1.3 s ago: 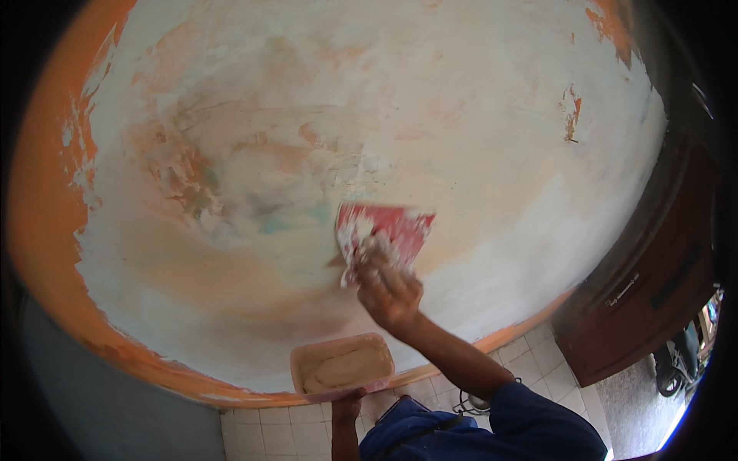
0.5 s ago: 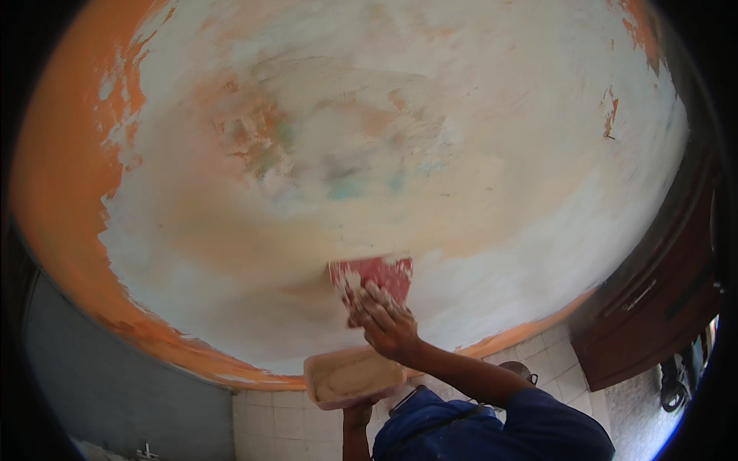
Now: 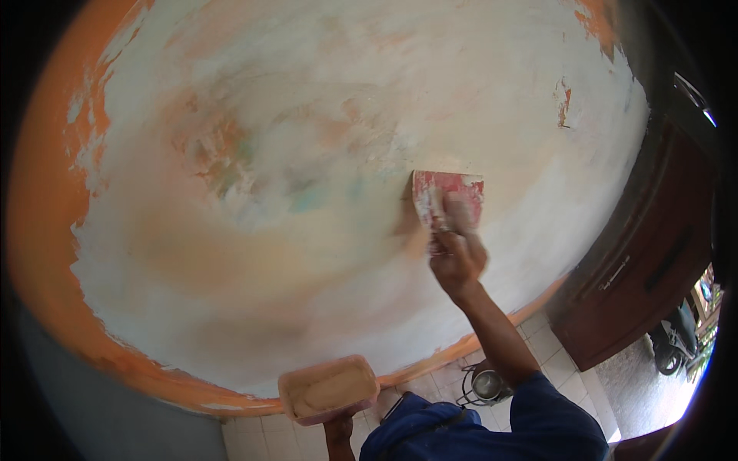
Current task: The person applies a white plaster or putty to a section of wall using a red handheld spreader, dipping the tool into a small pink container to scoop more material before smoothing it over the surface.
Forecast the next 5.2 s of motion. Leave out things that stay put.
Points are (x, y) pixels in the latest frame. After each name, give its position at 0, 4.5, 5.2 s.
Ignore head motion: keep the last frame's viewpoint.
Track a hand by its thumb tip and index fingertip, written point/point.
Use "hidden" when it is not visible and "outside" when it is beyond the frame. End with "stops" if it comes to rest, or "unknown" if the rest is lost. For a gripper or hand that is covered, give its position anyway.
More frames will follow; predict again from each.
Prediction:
right hand: (440, 219)/(443, 226) (431, 244)/(431, 211) (445, 241)/(446, 203)

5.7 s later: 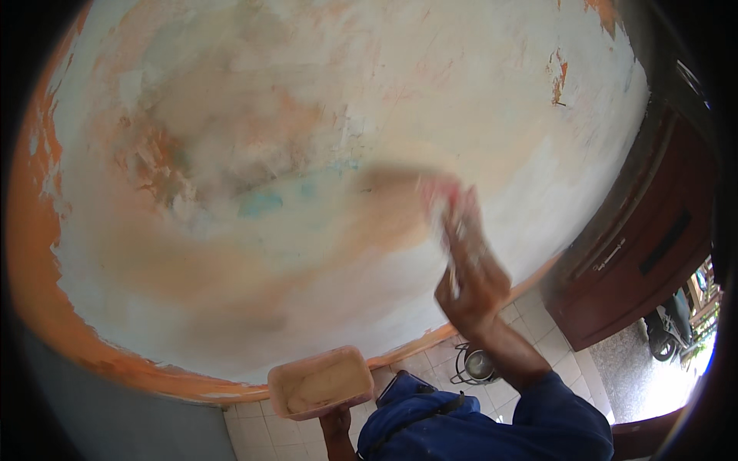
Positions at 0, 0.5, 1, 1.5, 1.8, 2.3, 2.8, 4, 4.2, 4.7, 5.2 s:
red putty spreader: (450, 211) (394, 307) (364, 231) (404, 228) (348, 277) (427, 183) (373, 242) (413, 350) (418, 353) (411, 368) (404, 384)
pink plastic putty container: (322, 383) (321, 387) (322, 385) (315, 390) (317, 388) (313, 389) (318, 388) (374, 374) (383, 376) (395, 388) (392, 383)
left hand: (342, 402)/(322, 380) (335, 407)/(320, 384) (334, 403)/(320, 383) (335, 408)/(316, 389) (330, 407)/(315, 387) (331, 409)/(310, 389) (335, 407)/(316, 386) (375, 376)/(360, 359) (377, 375)/(367, 360) (391, 383)/(388, 362) (347, 381)/(377, 361)
right hand: (453, 261)/(435, 223) (395, 326)/(382, 303) (348, 266)/(346, 235) (404, 275)/(388, 244) (335, 310)/(330, 285) (420, 232)/(412, 204) (376, 286)/(364, 259) (427, 346)/(425, 330) (425, 352)/(425, 336) (415, 373)/(417, 352) (419, 391)/(419, 368)

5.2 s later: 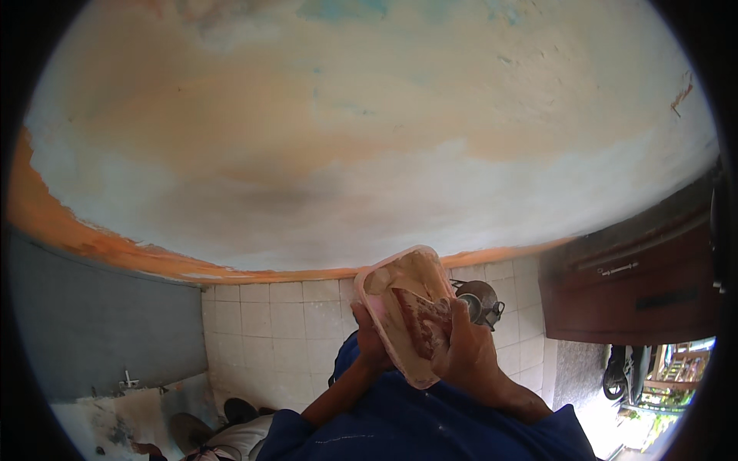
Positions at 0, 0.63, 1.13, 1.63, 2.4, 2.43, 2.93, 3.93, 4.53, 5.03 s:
red putty spreader: (424, 323) (415, 321) (413, 314) (411, 312) (411, 315) (412, 315) (438, 312) (417, 329) (412, 338) (391, 336)
pink plastic putty container: (407, 316) (409, 315) (405, 311) (404, 312) (402, 317) (402, 318) (396, 320) (410, 338) (410, 348) (410, 352)
left hand: (355, 301)/(397, 284) (356, 301)/(397, 285) (363, 301)/(392, 281) (356, 299)/(389, 280) (354, 304)/(388, 282) (353, 305)/(387, 282) (348, 307)/(377, 284) (363, 310)/(390, 294) (366, 305)/(392, 296) (381, 315)/(385, 308)
right hand: (438, 336)/(447, 309) (417, 329)/(432, 308) (414, 322)/(427, 286) (414, 317)/(428, 284) (410, 316)/(428, 290) (411, 320)/(430, 292) (441, 316)/(455, 287) (426, 337)/(437, 303) (418, 344)/(426, 317) (395, 349)/(395, 317)

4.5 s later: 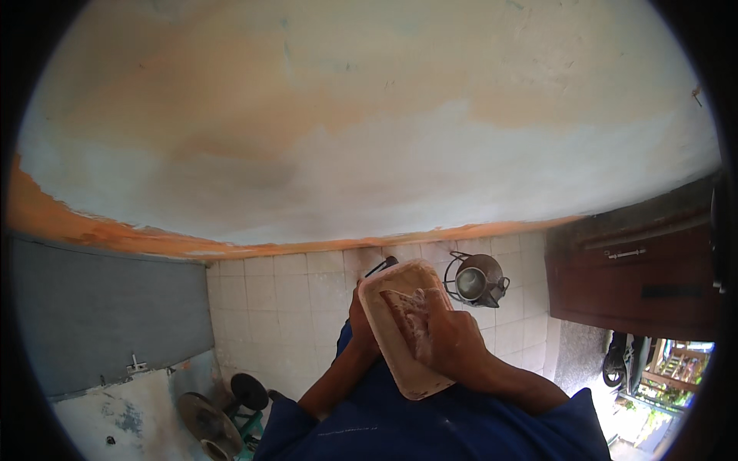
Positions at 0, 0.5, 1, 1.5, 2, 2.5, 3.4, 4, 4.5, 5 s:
red putty spreader: (411, 320) (388, 318) (388, 319) (404, 321) (396, 326) (403, 316) (396, 323) (406, 319) (397, 313) (394, 318)
left hand: (363, 282)/(391, 272) (380, 293)/(384, 284) (340, 292)/(373, 274) (338, 292)/(372, 272) (347, 290)/(378, 274) (346, 292)/(381, 275) (347, 293)/(384, 274) (349, 293)/(376, 277) (351, 291)/(372, 279) (358, 292)/(377, 282)
right hand: (416, 327)/(426, 298) (392, 332)/(392, 297) (395, 331)/(405, 289) (414, 342)/(424, 292) (404, 340)/(414, 299) (413, 335)/(422, 289) (405, 338)/(414, 298) (414, 335)/(426, 288) (400, 321)/(415, 283) (401, 329)/(411, 292)

